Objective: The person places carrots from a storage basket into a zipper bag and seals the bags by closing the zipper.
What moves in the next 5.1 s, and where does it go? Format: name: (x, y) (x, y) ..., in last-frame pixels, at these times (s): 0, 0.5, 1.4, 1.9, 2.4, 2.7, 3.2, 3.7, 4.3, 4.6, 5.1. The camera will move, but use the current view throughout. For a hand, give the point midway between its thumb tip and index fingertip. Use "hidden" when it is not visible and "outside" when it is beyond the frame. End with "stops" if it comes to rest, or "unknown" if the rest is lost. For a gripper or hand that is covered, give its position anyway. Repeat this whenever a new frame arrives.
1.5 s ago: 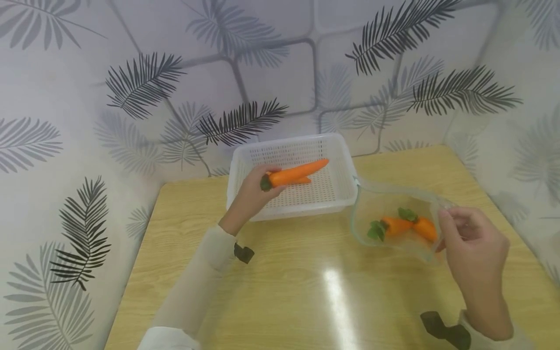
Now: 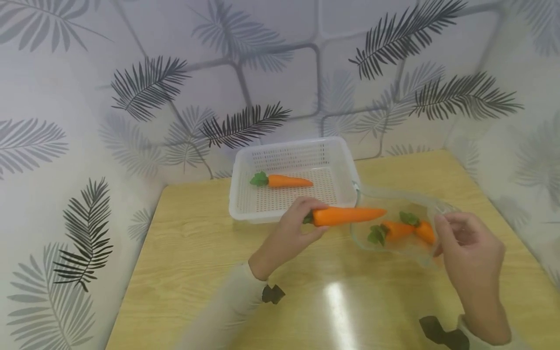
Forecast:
orange carrot with green top: (345, 216) (357, 214) (375, 214) (378, 212) (407, 218) stops
clear zipper bag with green cartoon print: (400, 226) (398, 225) (401, 226) (402, 227) (400, 228) (401, 227) (404, 227) (410, 229) (413, 231) stops
left hand: (325, 215) (337, 213) (358, 211) (363, 212) (350, 207) (323, 200) (282, 190) (271, 177) (280, 172) (288, 181) (283, 187)
right hand: (426, 217) (424, 218) (425, 219) (425, 218) (429, 218) (430, 217) (438, 216) (448, 216) (451, 217) stops

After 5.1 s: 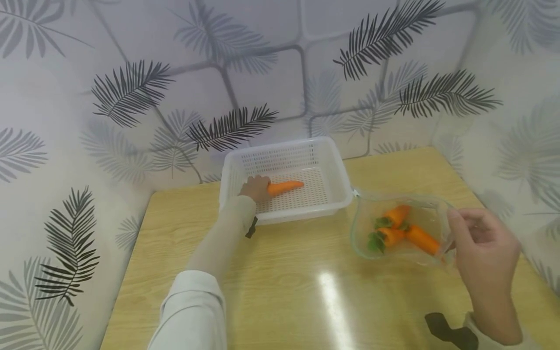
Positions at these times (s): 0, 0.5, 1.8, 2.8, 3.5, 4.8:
orange carrot with green top: (280, 188) (279, 188) (285, 177) (295, 188) (320, 219) (381, 246)
left hand: (273, 188) (274, 190) (278, 180) (280, 195) (299, 218) (363, 242)
right hand: (437, 214) (436, 214) (429, 211) (436, 204) (439, 203) (431, 204)

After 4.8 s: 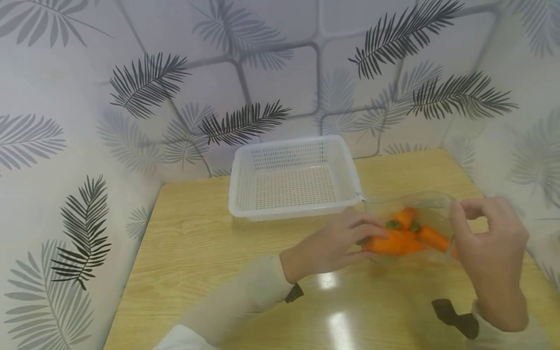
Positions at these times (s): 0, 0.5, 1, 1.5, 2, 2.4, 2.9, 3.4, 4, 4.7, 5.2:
orange carrot with green top: (405, 218) (405, 218) (405, 218) (394, 226) (385, 229) hidden hidden hidden hidden hidden hidden
clear zipper bag with green cartoon print: (411, 228) (411, 229) (409, 231) (404, 234) (397, 239) (395, 239) (395, 237) (385, 230) (350, 226) (339, 235) (341, 223)
left hand: (374, 240) (383, 240) (357, 222) (331, 212) (343, 213) (339, 210) (331, 201) (317, 197) (284, 196) (264, 196) (266, 197)
right hand: (445, 204) (444, 204) (444, 203) (436, 204) (425, 208) (430, 207) (442, 204) (461, 222) (415, 228) (414, 194) (418, 188)

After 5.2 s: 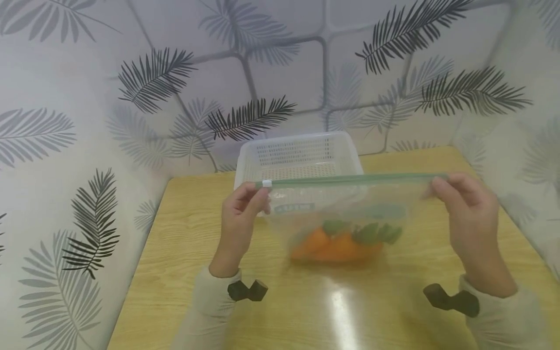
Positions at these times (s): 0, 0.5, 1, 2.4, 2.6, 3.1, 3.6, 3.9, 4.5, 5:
clear zipper bag with green cartoon print: (345, 220) (344, 218) (341, 228) (352, 241) (352, 241) (350, 243) (345, 243) (338, 238) (329, 233) (326, 230)
left hand: (270, 192) (273, 192) (278, 194) (299, 209) (299, 211) (297, 213) (292, 211) (284, 207) (265, 201) (256, 199)
right hand: (423, 186) (422, 179) (413, 170) (300, 206) (302, 207) (308, 210) (324, 210) (336, 207) (363, 200) (388, 194)

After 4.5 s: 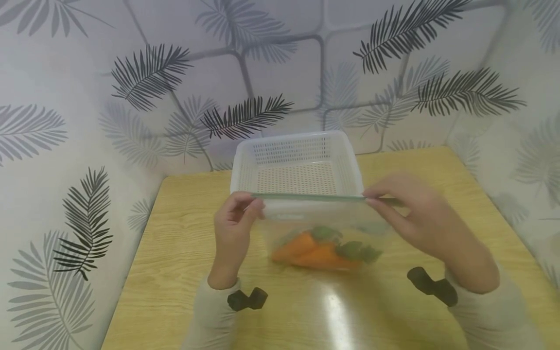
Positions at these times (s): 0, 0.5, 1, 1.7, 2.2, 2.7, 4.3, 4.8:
clear zipper bag with green cartoon print: (327, 233) (324, 230) (328, 231) (326, 230) (331, 239) (339, 234) (442, 160) (425, 137)
left hand: (263, 201) (253, 199) (252, 199) (256, 200) (268, 205) (278, 202) (378, 125) (376, 125)
right hand: (361, 200) (386, 194) (406, 193) (402, 193) (394, 209) (408, 202) (505, 96) (489, 98)

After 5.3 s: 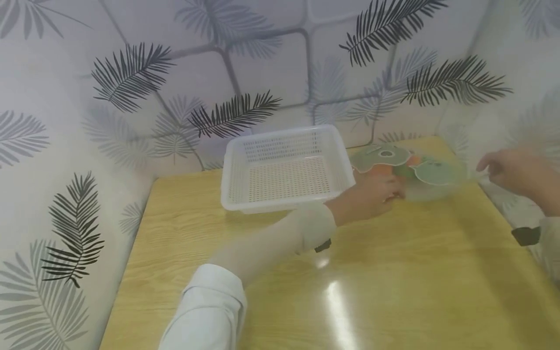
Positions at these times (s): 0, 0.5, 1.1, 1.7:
clear zipper bag with green cartoon print: (413, 172) (400, 187) (393, 176) (394, 180)
left hand: (392, 197) (380, 231) (367, 216) (367, 221)
right hand: (469, 172) (427, 211) (410, 204) (411, 210)

